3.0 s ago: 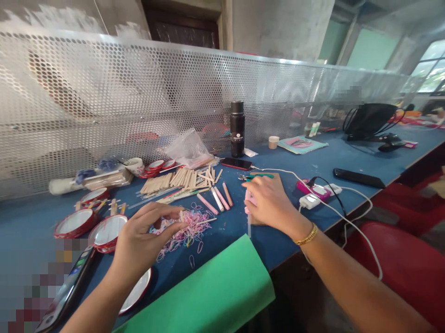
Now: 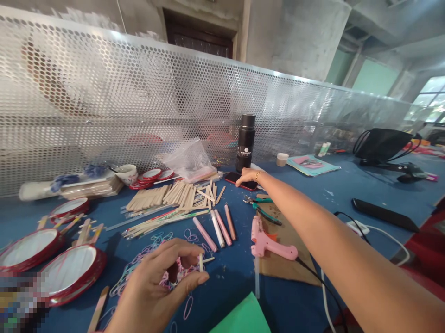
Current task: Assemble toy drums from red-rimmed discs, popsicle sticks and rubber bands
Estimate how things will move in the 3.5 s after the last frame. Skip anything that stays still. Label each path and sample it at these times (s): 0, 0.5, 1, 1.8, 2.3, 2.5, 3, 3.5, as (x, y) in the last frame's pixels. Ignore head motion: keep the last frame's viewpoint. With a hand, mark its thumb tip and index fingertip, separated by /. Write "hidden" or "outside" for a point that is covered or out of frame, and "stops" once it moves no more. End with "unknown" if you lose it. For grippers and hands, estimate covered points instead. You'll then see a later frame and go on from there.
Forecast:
left hand: (213, 269)/(206, 259) (212, 267)/(204, 258) (214, 269)/(204, 258) (213, 264)/(204, 257) (213, 266)/(203, 257) (213, 266)/(203, 257) (215, 271)/(205, 258) (205, 265)/(196, 251)

